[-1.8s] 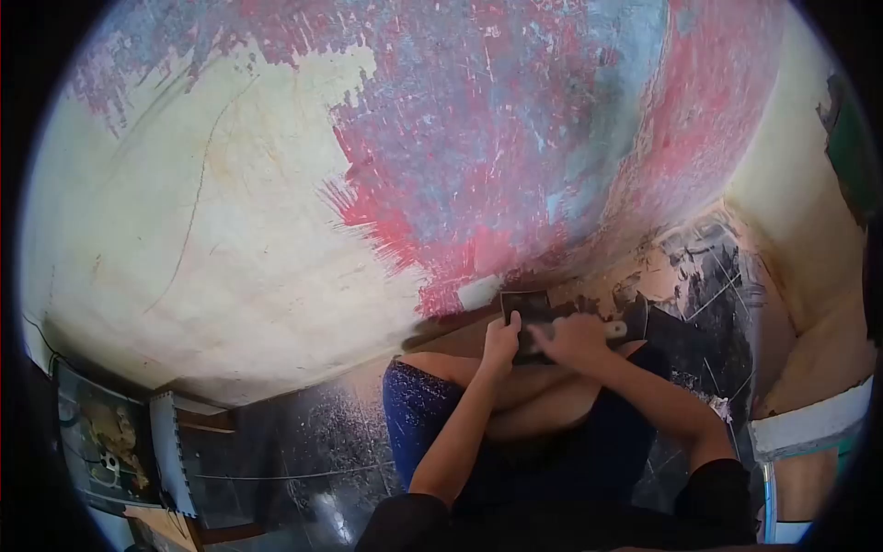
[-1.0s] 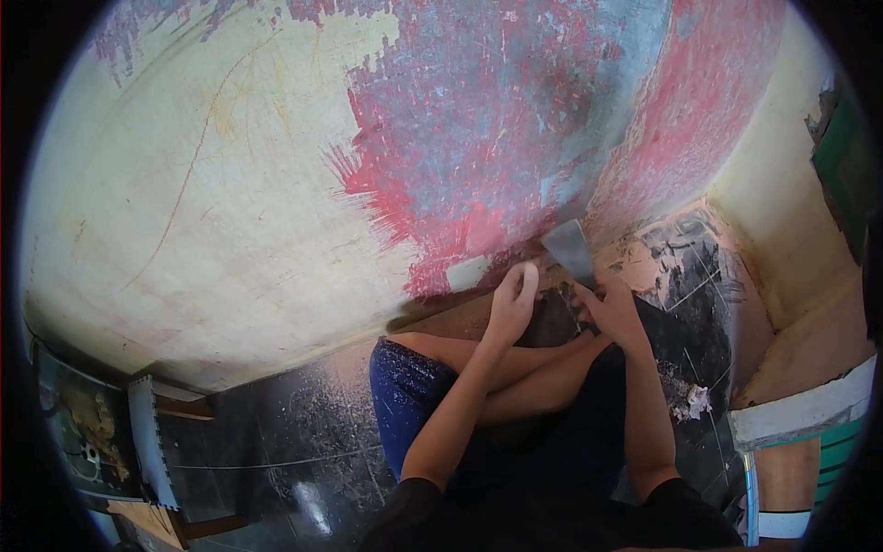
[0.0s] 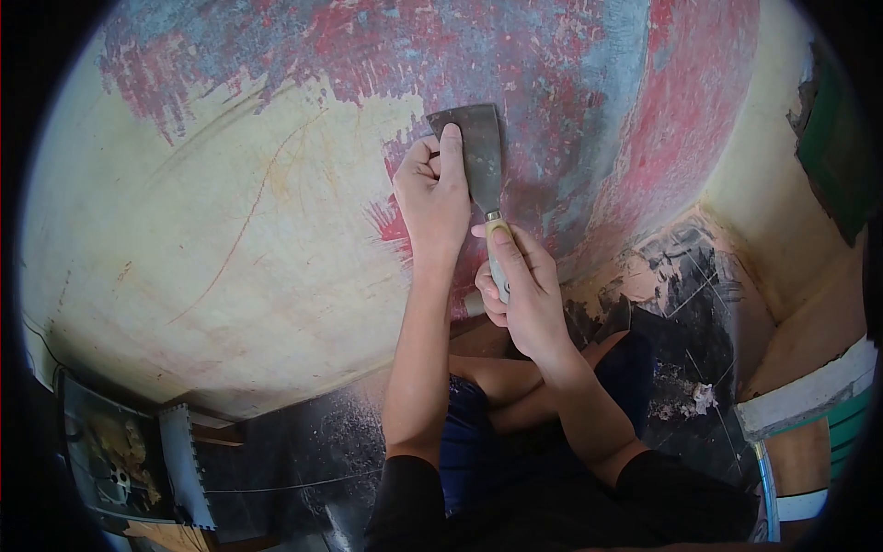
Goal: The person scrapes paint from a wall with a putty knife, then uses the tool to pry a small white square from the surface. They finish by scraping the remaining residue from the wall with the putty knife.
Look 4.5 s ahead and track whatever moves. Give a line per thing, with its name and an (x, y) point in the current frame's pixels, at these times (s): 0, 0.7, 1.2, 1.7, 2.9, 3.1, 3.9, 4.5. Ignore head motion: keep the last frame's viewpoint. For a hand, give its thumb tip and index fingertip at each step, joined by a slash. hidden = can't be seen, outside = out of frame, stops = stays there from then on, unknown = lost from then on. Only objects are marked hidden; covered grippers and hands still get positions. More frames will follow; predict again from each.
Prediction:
putty knife with pale handle: (487, 189) (484, 166) (484, 177) (483, 155) (478, 182) (476, 167) (470, 163) (471, 147)
left hand: (450, 129)/(463, 161) (439, 105)/(453, 141) (439, 116)/(456, 150) (439, 98)/(455, 134) (433, 126)/(451, 159) (430, 109)/(450, 146) (423, 102)/(444, 134) (420, 84)/(441, 116)
right hand: (501, 231)/(473, 234) (491, 210)/(470, 213) (493, 220)/(474, 222) (495, 199)/(475, 207) (490, 229)/(490, 190) (491, 218)/(491, 177) (481, 214)/(486, 174) (484, 199)/(485, 160)

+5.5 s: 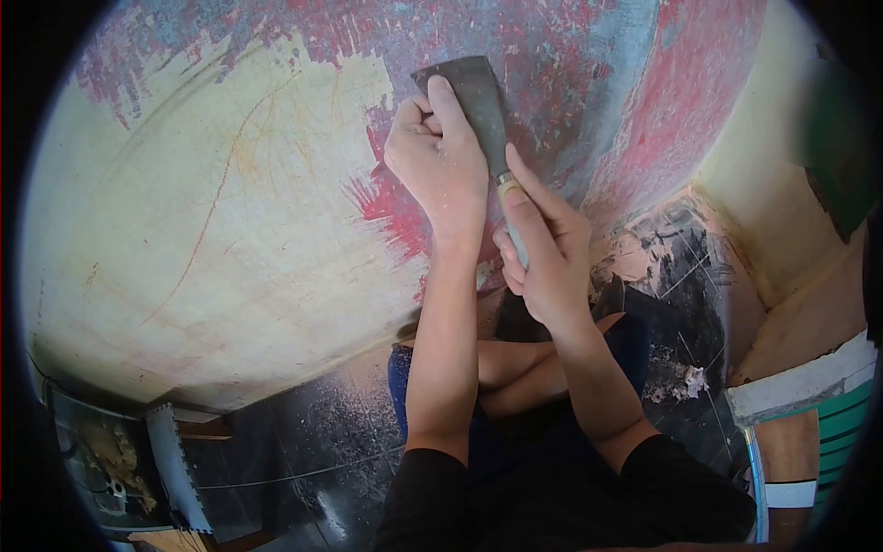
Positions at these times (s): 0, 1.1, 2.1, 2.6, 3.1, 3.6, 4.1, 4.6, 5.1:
putty knife with pale handle: (493, 148) (473, 71) (464, 192) (454, 165) (455, 185) (454, 165) (450, 165) (441, 184) (438, 186)
left hand: (437, 80)/(459, 121) outside/(427, 49) (418, 137)/(435, 187) (403, 107)/(428, 156) (404, 131)/(430, 176) (391, 97)/(422, 155) (395, 106)/(422, 156) (383, 118)/(415, 158) (380, 126)/(419, 169)
right hand: (509, 195)/(500, 155) (498, 117)/(488, 68) (474, 246)/(478, 202) (472, 221)/(471, 177) (469, 239)/(468, 193) (474, 219)/(470, 173) (470, 214)/(470, 163) (454, 229)/(454, 183) (455, 234)/(457, 189)

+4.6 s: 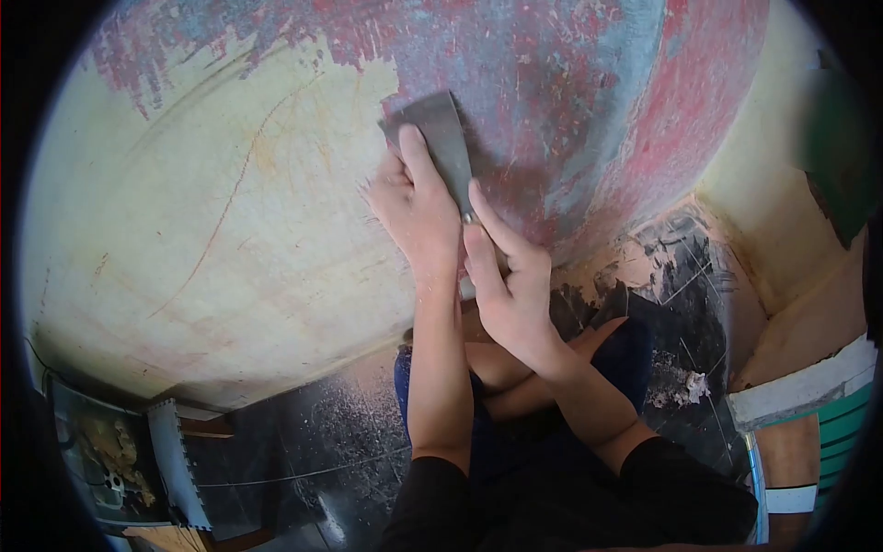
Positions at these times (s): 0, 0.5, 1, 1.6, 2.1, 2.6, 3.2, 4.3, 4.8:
putty knife with pale handle: (457, 186) (454, 188) (458, 201) (457, 149) (465, 154) (463, 108) (473, 144) (469, 167) (457, 171)
left hand: (402, 121)/(432, 161) (400, 129)/(435, 172) (408, 146)/(435, 186) (398, 94)/(426, 149) (404, 85)/(425, 139) (396, 50)/(429, 106) (419, 89)/(443, 130) (403, 104)/(440, 152) (391, 103)/(429, 149)
right hand: (468, 230)/(469, 186) (469, 235)/(472, 192) (472, 245)/(471, 204) (475, 198)/(471, 153) (476, 191)/(474, 152) (478, 165)/(476, 126) (488, 190)/(485, 151) (484, 204)/(485, 160) (472, 217)/(471, 178)

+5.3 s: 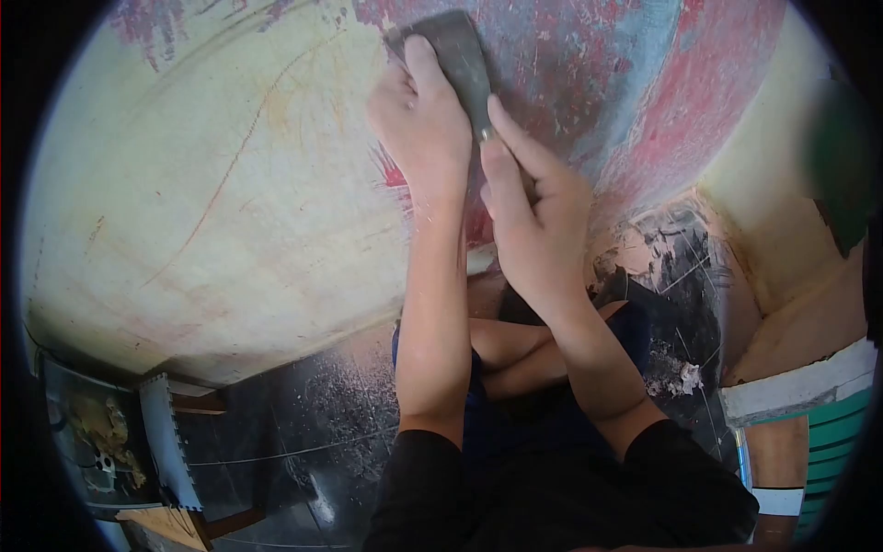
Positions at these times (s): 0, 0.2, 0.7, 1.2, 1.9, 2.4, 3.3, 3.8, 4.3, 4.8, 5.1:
putty knife with pale handle: (476, 106) (469, 93) (461, 110) (481, 134) (457, 88) (452, 79) (437, 63) (407, 57) (423, 99) (394, 62) (384, 58)
left hand: (414, 45)/(445, 95) (408, 31)/(433, 86) (403, 47)/(424, 108) (414, 72)/(448, 118) (384, 30)/(419, 81) (376, 27)/(420, 74) (364, 18)/(406, 68) (340, 9)/(380, 58) (351, 29)/(387, 79) (331, 9)/(378, 64) (318, 3)/(359, 57)
right hand: (495, 155)/(491, 112) (487, 133)/(490, 89) (476, 157)/(478, 115) (494, 177)/(495, 136) (483, 134)/(482, 91) (478, 126)/(475, 86) (464, 114)/(461, 75) (428, 109)/(432, 73) (433, 129)/(435, 85) (421, 109)/(421, 67) (404, 106)/(409, 69)

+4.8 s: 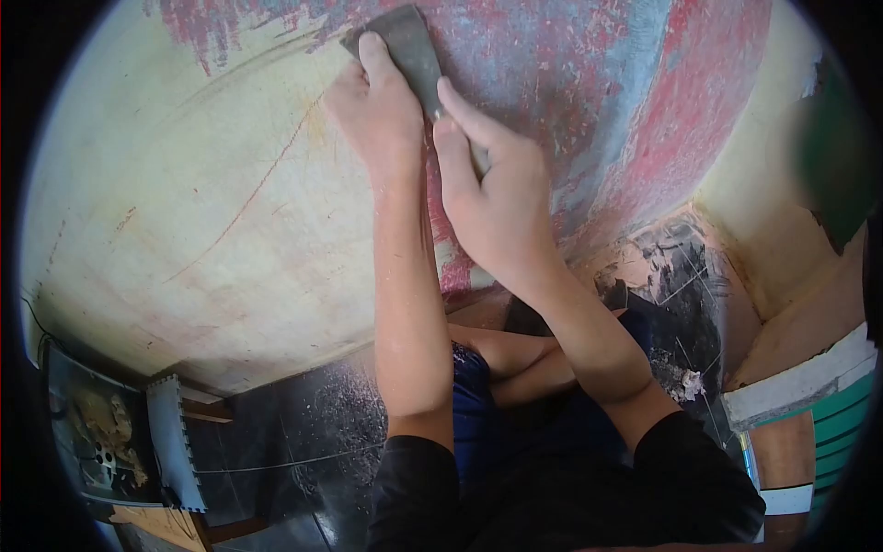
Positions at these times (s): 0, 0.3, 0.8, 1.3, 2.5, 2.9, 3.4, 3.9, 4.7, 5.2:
putty knife with pale handle: (426, 90) (419, 86) (447, 94) (450, 65) (467, 165) (464, 112) (473, 180) (473, 173) (476, 172) (467, 138)
left hand: (373, 41)/(410, 91) (364, 35)/(395, 84) (388, 34)/(412, 75) (386, 13)/(408, 63) (420, 110)/(445, 136) (416, 49)/(436, 94) (429, 124)/(453, 156) (427, 114)/(449, 154) (429, 114)/(457, 153) (417, 80)/(446, 116)
right hand: (450, 128)/(448, 95) (438, 126)/(439, 96) (464, 122)/(464, 91) (465, 106)/(462, 78) (481, 206)/(481, 173) (482, 151)/(476, 115) (488, 236)/(489, 196) (491, 226)/(485, 198) (497, 224)/(492, 192) (487, 198)/(484, 163)

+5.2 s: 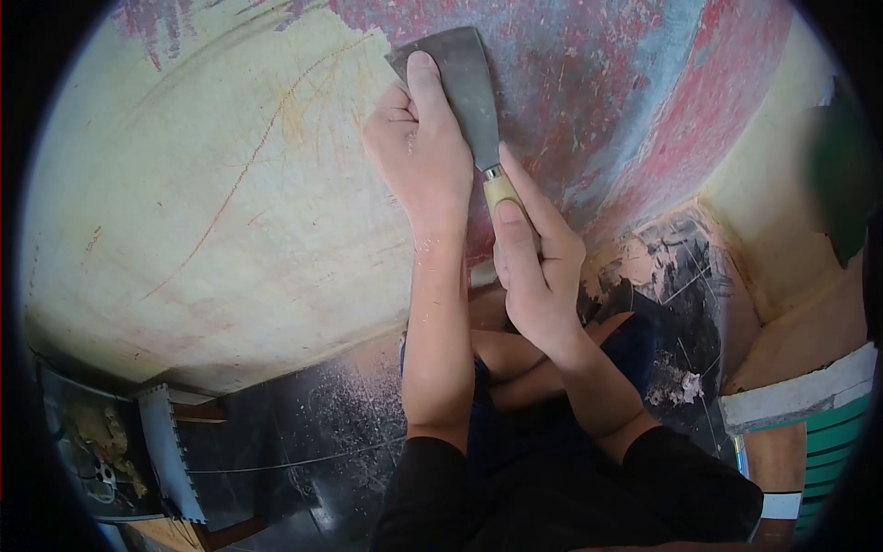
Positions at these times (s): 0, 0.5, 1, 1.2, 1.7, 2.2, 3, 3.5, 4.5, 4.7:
putty knife with pale handle: (483, 138) (493, 152) (482, 147) (479, 168) (473, 158) (469, 168) (485, 150) (473, 119) (463, 127) (469, 130)
left hand: (421, 62)/(455, 108) (432, 72)/(456, 120) (423, 74)/(455, 126) (419, 88)/(449, 131) (419, 91)/(454, 130) (411, 90)/(437, 135) (420, 78)/(448, 121) (398, 44)/(431, 97) (389, 51)/(426, 103) (396, 56)/(427, 100)
right hand: (506, 216)/(501, 168) (510, 212)/(507, 165) (507, 217)/(500, 169) (499, 233)/(499, 184) (497, 232)/(496, 179) (492, 235)/(491, 178) (513, 216)/(507, 166) (509, 182)/(502, 122) (496, 190)/(491, 132) (504, 188)/(497, 128)

